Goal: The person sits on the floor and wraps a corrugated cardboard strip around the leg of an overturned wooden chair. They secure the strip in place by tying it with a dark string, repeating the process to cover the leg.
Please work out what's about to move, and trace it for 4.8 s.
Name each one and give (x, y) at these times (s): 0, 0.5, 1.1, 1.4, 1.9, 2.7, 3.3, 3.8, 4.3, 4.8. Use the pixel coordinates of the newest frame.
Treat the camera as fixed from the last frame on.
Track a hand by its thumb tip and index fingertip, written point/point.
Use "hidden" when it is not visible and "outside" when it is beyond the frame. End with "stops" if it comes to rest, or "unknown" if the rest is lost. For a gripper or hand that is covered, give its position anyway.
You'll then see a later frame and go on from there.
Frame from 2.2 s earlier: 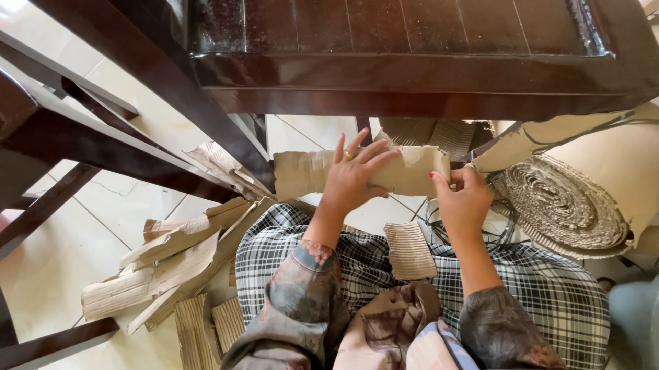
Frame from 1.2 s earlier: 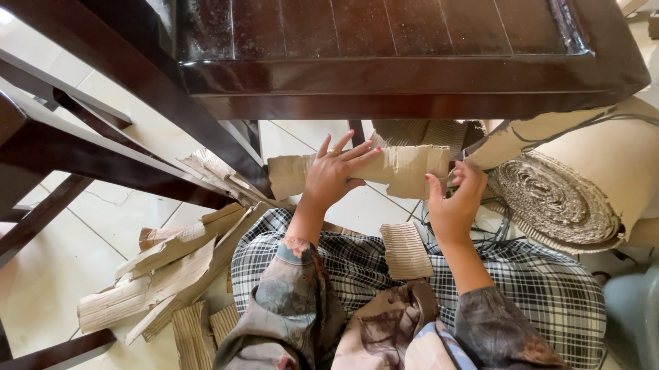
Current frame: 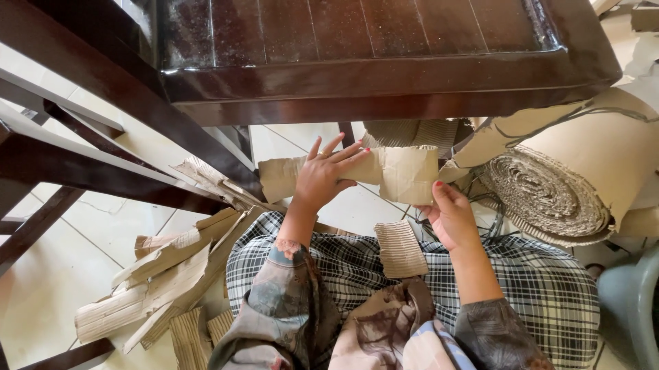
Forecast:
corrugated cardboard strip: (367, 172) (365, 168) (362, 165) (358, 165) (351, 167) (361, 179) (371, 173) (367, 176) stops
dark string: hidden hidden hidden hidden hidden hidden hidden hidden (423, 210) (430, 224)
left hand: (358, 184)/(368, 153) (354, 187)/(360, 157) (355, 181)/(359, 160) (349, 181)/(347, 160) (316, 173)/(319, 165) (325, 192)/(331, 180) (362, 196)/(370, 166) (405, 236)/(413, 214) (409, 267)/(417, 263) (433, 250)/(429, 221)
right hand: (439, 181)/(432, 184) (431, 168)/(430, 190) (385, 182)/(401, 152) (378, 175)/(402, 157) (381, 181)/(410, 169) (408, 174)/(415, 168) (397, 192)/(404, 155) (417, 259)/(418, 247) (412, 220)/(418, 207) (434, 231)/(432, 228)

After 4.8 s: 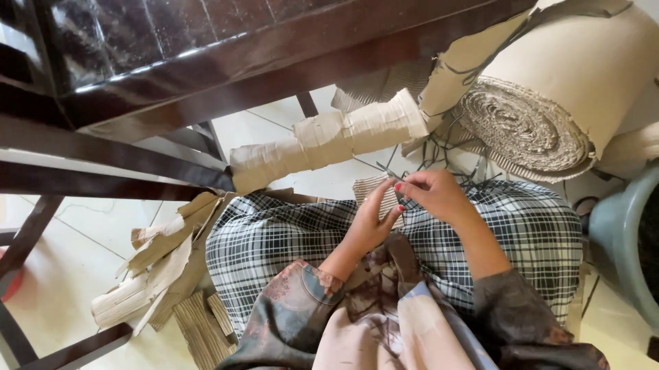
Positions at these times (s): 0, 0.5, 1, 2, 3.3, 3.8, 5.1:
dark string: (396, 182) (374, 190) (364, 165) (324, 169) (310, 163) stops
left hand: (401, 208)/(394, 179) (370, 206)/(356, 189) (357, 198)/(366, 199) (333, 178)/(338, 178) (324, 185)/(328, 190) (323, 178)/(326, 181) (306, 146)/(310, 145)
right hand: (401, 188)/(401, 186) (371, 164)/(375, 175) (369, 145)/(369, 152) (293, 141)/(295, 135) (310, 165)/(302, 151) (320, 163)/(307, 154) (312, 171)/(306, 175)

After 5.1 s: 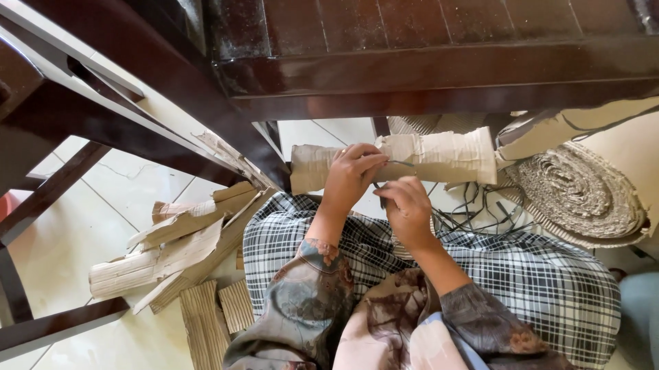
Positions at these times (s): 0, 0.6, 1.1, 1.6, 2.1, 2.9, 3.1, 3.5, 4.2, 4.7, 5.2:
dark string: (383, 177) (380, 169) (376, 167) (375, 168) (375, 169) (383, 167) (381, 165) (378, 161) (376, 166) (372, 165) (372, 161)
left hand: (383, 161)/(386, 161) (374, 166)/(378, 164) (370, 165)/(372, 160) (368, 162)/(368, 163) (365, 152)/(361, 155) (386, 159)/(380, 157) (378, 160)/(379, 163) (375, 163)/(379, 162) (367, 176)/(374, 138) (368, 172)/(364, 135) (368, 170)/(361, 142)
right hand: (380, 186)/(376, 189) (376, 164)/(385, 163) (375, 168)/(378, 164) (383, 169)/(382, 166) (390, 188)/(388, 195) (391, 171)/(393, 173) (384, 160)/(387, 159) (386, 156)/(394, 146) (377, 165)/(379, 162) (380, 165)/(375, 162) (376, 164)/(372, 163)

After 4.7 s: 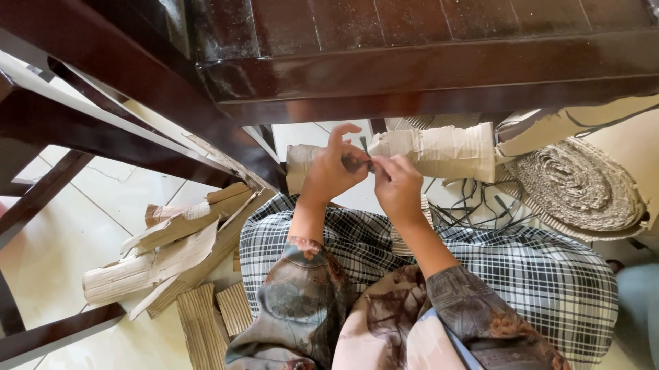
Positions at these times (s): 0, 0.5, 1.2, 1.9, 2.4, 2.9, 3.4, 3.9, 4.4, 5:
dark string: hidden hidden hidden hidden (436, 210) (447, 212) (452, 183) (438, 187) (422, 182) (428, 180)
left hand: (364, 170)/(360, 132) (365, 168)/(357, 139) (368, 162)/(360, 124) (364, 166)/(360, 148) (423, 252)/(435, 245) (446, 230)/(442, 213) (450, 210)/(464, 210) (439, 213)/(452, 207) (431, 205)/(418, 189) (446, 196)/(456, 205)
right hand: (377, 161)/(371, 159) (373, 161)/(369, 160) (373, 162)/(370, 161) (408, 199)/(414, 177) (443, 208)/(442, 207) (452, 211)/(450, 205) (457, 136)/(465, 138) (431, 146)/(439, 150) stops

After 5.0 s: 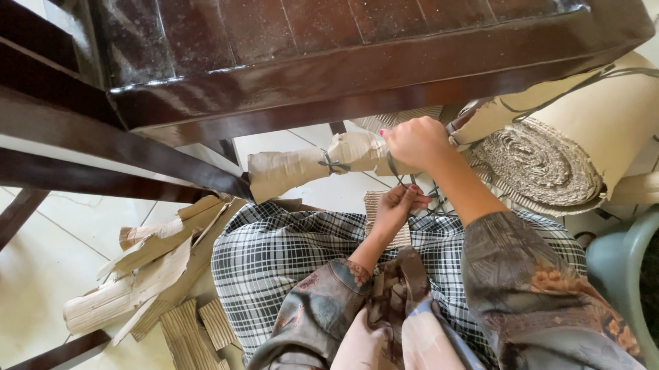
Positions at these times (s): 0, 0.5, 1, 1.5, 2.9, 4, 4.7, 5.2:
dark string: (394, 170) (408, 161) (413, 151) (441, 163) (445, 155) (432, 151) (433, 153) (429, 144)
left hand: (412, 184)/(423, 192) (422, 192)/(425, 203) (426, 194)/(417, 197) (425, 151)/(426, 149) (440, 156)/(438, 153) (432, 145)/(432, 143) stops
right hand: (388, 134)/(403, 142) (420, 146)/(420, 153) (417, 174)/(407, 157) (434, 163)/(438, 148) (452, 152)/(452, 149) (429, 153)/(441, 159) (430, 155)/(429, 151) (431, 142)/(437, 146)

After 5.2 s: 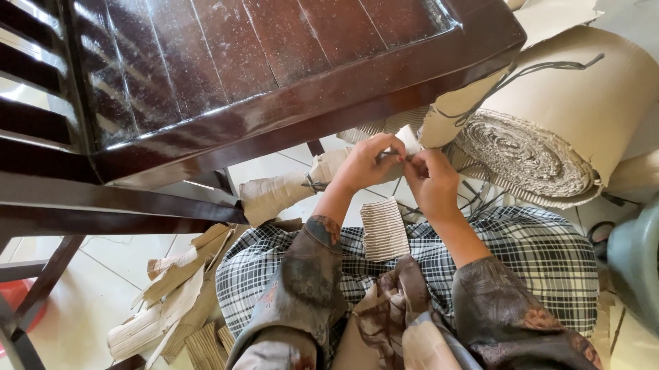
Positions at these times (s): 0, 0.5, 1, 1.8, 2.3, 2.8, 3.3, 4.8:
dark string: (405, 158) (407, 163) (408, 165) (402, 165) (406, 173) (416, 170) (415, 153) (406, 164)
left hand: (404, 157)/(404, 155) (405, 161)/(402, 159) (397, 151)/(396, 148) (387, 139)/(391, 138) (408, 160)/(405, 161) (411, 168)/(407, 166) (405, 158)/(408, 160) (404, 169)/(405, 149)
right hand: (407, 156)/(413, 160) (414, 170)/(415, 168) (419, 187)/(427, 184) (411, 198)/(408, 202) (409, 201)/(406, 203) (423, 175)/(421, 176) (399, 160)/(404, 159) (412, 166)/(408, 161)

